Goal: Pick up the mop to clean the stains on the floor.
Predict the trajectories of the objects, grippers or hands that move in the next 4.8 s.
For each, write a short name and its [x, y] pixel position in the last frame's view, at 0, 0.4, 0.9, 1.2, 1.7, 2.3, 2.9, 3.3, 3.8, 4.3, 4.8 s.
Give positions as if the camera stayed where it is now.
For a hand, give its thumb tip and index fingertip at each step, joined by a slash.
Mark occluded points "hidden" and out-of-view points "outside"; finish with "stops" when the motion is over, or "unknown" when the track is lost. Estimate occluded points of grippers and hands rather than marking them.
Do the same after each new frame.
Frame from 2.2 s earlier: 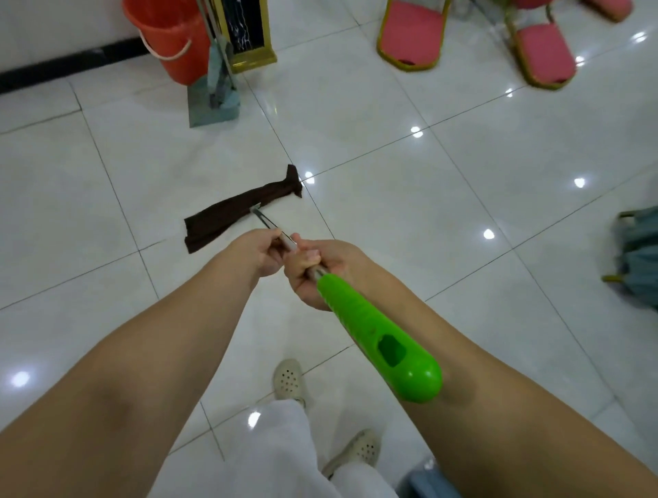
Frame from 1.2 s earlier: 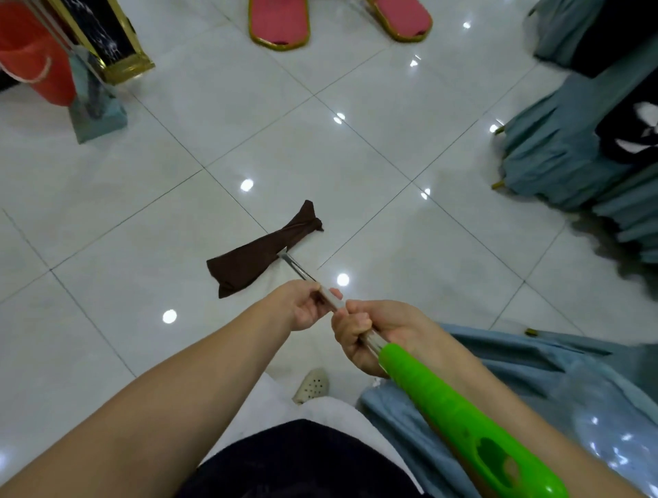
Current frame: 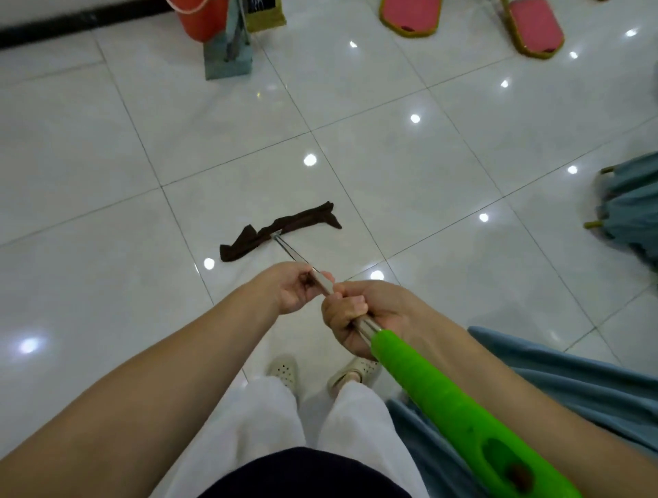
green-handled mop with brown cloth: [315, 274] [301, 308] [346, 404] [273, 421] outside outside [334, 369] [364, 281] [312, 158] [232, 51] outside
left hand: [312, 270]/[319, 276] [298, 298]/[306, 305] [344, 381]/[353, 395] [291, 400]/[292, 421] [248, 479]/outside [249, 470]/outside [339, 353]/[341, 367] [357, 279]/[365, 288] [314, 169]/[319, 169] [245, 77]/[247, 72] [207, 6]/outside
right hand: [330, 298]/[330, 277] [312, 331]/[315, 315] [368, 459]/[365, 445] [268, 482]/[271, 477] outside outside [339, 421]/[345, 436] [369, 314]/[384, 310] [316, 154]/[327, 141] [234, 31]/[238, 22] outside

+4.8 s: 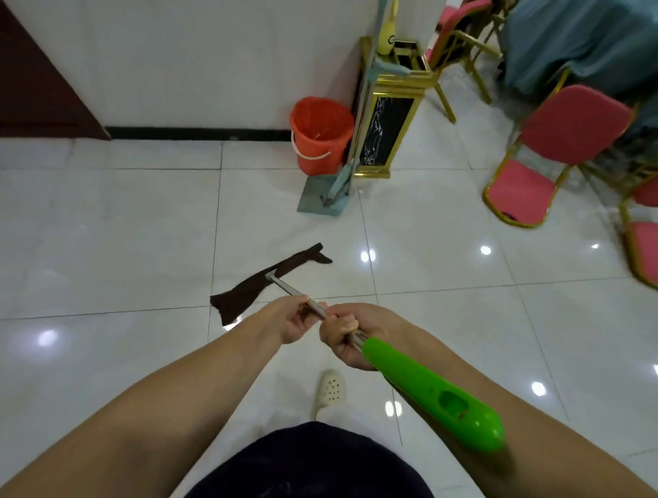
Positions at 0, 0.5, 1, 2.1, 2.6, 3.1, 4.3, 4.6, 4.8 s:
green-handled mop with brown cloth: [309, 303] [276, 222] [172, 142] [63, 2] outside outside outside outside outside
left hand: [308, 300]/[315, 304] [276, 231]/[280, 227] [171, 145]/[169, 138] [82, 26]/[81, 19] outside outside outside outside outside
right hand: [324, 319]/[324, 310] [286, 221]/[290, 213] unknown

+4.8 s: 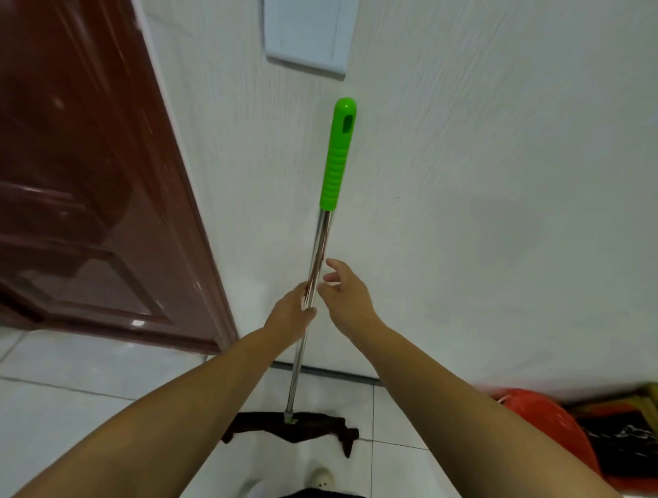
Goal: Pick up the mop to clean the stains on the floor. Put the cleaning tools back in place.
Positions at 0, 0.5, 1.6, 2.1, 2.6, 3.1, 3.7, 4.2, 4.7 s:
green-handled mop with brown cloth: [311, 290] outside stops
gray-blue broom and dustpan set: outside outside outside outside outside outside outside outside [522, 491]
left hand: [314, 305]/[310, 282] [307, 336]/[303, 308] outside outside outside outside outside outside outside
right hand: [320, 280]/[325, 257] [334, 332]/[338, 315] outside outside outside outside outside outside outside

